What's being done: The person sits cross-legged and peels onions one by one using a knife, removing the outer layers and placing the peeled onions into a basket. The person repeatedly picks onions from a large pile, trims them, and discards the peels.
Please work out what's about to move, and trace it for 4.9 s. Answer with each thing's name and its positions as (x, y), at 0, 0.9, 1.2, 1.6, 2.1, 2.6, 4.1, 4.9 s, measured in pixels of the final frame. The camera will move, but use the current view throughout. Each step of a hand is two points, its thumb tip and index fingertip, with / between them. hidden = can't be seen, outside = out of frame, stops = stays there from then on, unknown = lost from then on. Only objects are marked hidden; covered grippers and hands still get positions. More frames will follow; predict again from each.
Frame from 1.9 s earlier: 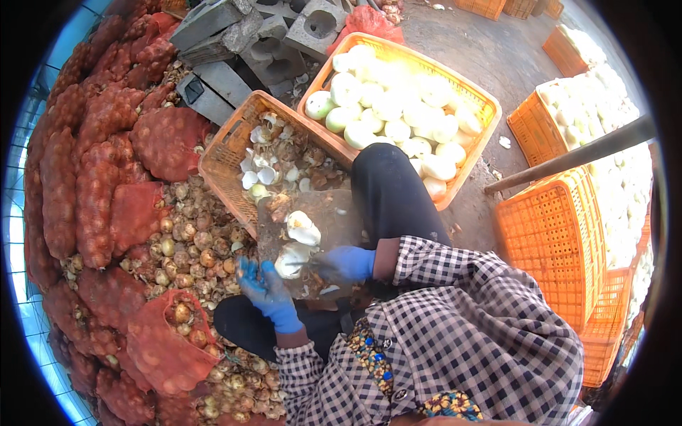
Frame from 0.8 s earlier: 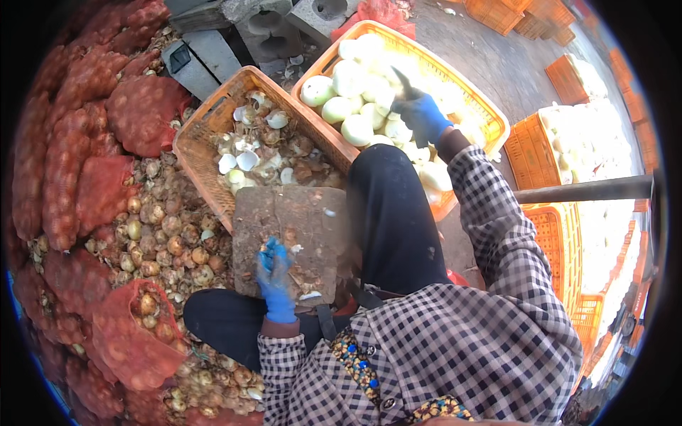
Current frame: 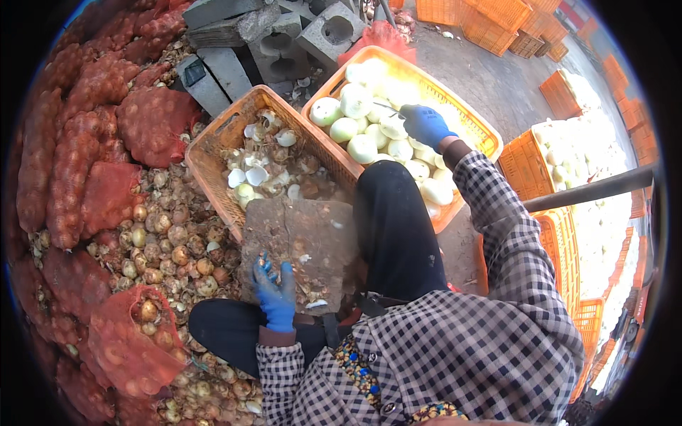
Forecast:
small curved knife: (392, 110) (263, 197) (292, 187) (314, 300) (299, 210) (311, 232) (303, 255) (291, 241)
left hand: (287, 266)/(263, 256) (263, 206)/(272, 197) (266, 183)/(261, 184) (204, 232)/(182, 228) (238, 373)/(221, 379) (271, 341)/(249, 332) (279, 256)/(263, 250) (283, 247)/(257, 237)
right hand: (401, 122)/(396, 116) (274, 177)/(251, 197) (305, 184)/(281, 188) (329, 291)/(313, 283) (302, 204)/(299, 196) (322, 242)/(323, 235) (319, 265)/(322, 257) (301, 249)/(306, 254)

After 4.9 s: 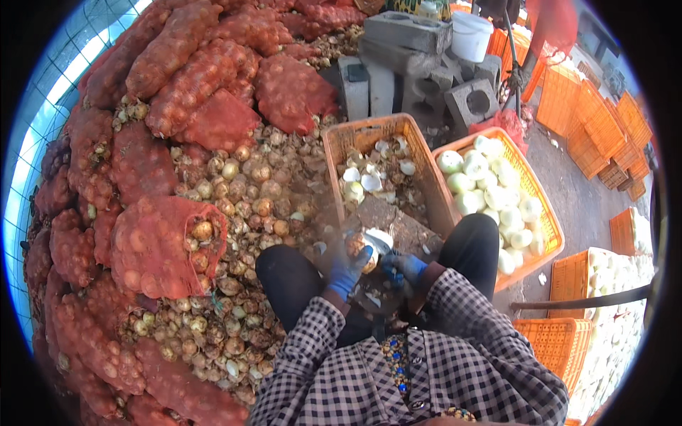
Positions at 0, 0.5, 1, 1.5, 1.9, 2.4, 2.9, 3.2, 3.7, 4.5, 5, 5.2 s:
small curved knife: (382, 246) (389, 241) (389, 249) (402, 217) (384, 217) (392, 258) (379, 247) (379, 248) (386, 247) (398, 234) (405, 216) (396, 242)
large onion: (360, 253) (376, 254) (364, 258) (370, 258) (364, 259) (364, 259) (363, 251) (364, 253) (362, 253) (378, 243) (370, 239) (374, 238)
left hand: (370, 248)/(353, 229) (390, 274)/(364, 237) (385, 272)/(358, 248) (365, 244)/(369, 240) (377, 264)/(355, 239) (371, 261)/(348, 243) (372, 251)/(348, 240) (372, 254)/(349, 242) (360, 254)/(351, 232) (370, 243)/(393, 230) (375, 251)/(366, 222) (380, 247)/(376, 225)
right hand: (386, 257)/(387, 263) (393, 258)/(392, 265) (383, 259)/(387, 239) (391, 232)/(390, 233) (388, 229)/(386, 231) (397, 279)/(396, 254) (381, 267)/(384, 241) (372, 274)/(380, 251) (385, 263)/(380, 255) (406, 235)/(403, 246) (415, 228)/(412, 217) (416, 245)/(409, 237)

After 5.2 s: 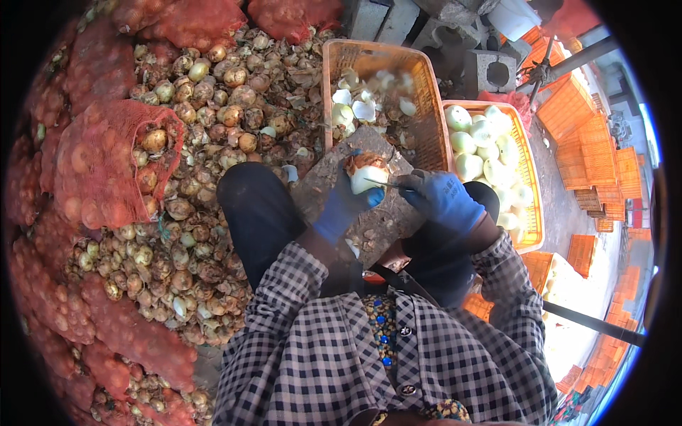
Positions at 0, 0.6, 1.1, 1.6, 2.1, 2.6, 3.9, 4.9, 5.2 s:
small curved knife: (390, 185) (402, 167) (405, 151) (391, 183) (415, 196) (402, 180) (400, 213) (445, 185) (504, 201)
large onion: (368, 175) (371, 174) (389, 197) (388, 218) (377, 187) (380, 192) (377, 222) (450, 152) (507, 174)
left hand: (376, 187)/(370, 160) (385, 186)/(373, 154) (390, 213)/(401, 185) (388, 244)/(386, 188) (382, 214)/(374, 169) (375, 208)/(373, 165) (380, 193)/(382, 164) (373, 114)/(358, 79) (365, 156)/(351, 122)
right hand: (413, 194)/(406, 183) (417, 183)/(402, 155) (413, 181)/(409, 153) (402, 198)/(395, 186) (426, 211)/(420, 180) (408, 208)/(400, 169) (413, 224)/(401, 210) (449, 191)/(432, 180) (501, 214)/(502, 196)

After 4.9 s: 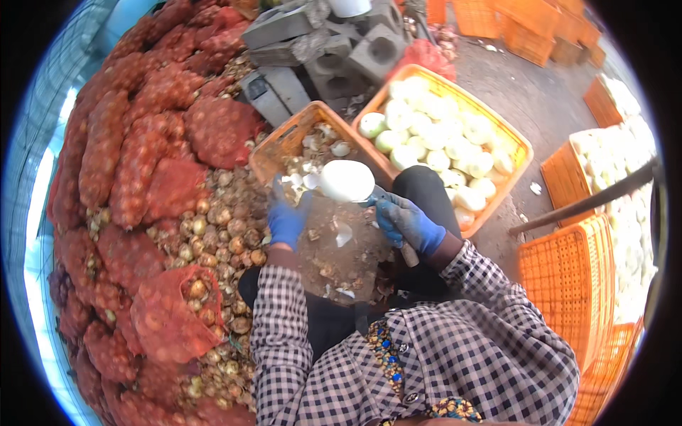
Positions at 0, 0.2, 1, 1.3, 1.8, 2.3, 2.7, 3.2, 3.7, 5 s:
small curved knife: (379, 200) (446, 165) (432, 163) (351, 218) (371, 199) (359, 214) (355, 217) (313, 228) (358, 249) (347, 239)
large onion: (346, 181) (417, 147) (498, 152) stops
brown-skinned onion: hidden hidden hidden hidden hidden hidden (312, 310) (297, 258) (327, 253) (332, 257)
left hand: (306, 185)/(279, 170) (327, 216)/(302, 199) (257, 231)/(248, 222) (214, 319)/(208, 316) (296, 313)/(297, 315) (318, 298)/(317, 317) (299, 318)/(313, 308) (293, 274)/(277, 252) (328, 253)/(309, 244) (336, 249)/(316, 246)
right hand: (383, 204)/(369, 203) (451, 180)/(442, 162) (448, 175)/(439, 157) (367, 219)/(359, 208) (379, 209)/(379, 205) (364, 229)/(366, 222) (360, 234)/(362, 224) (316, 243)/(314, 238) (369, 257)/(363, 249) (359, 252)/(355, 255)

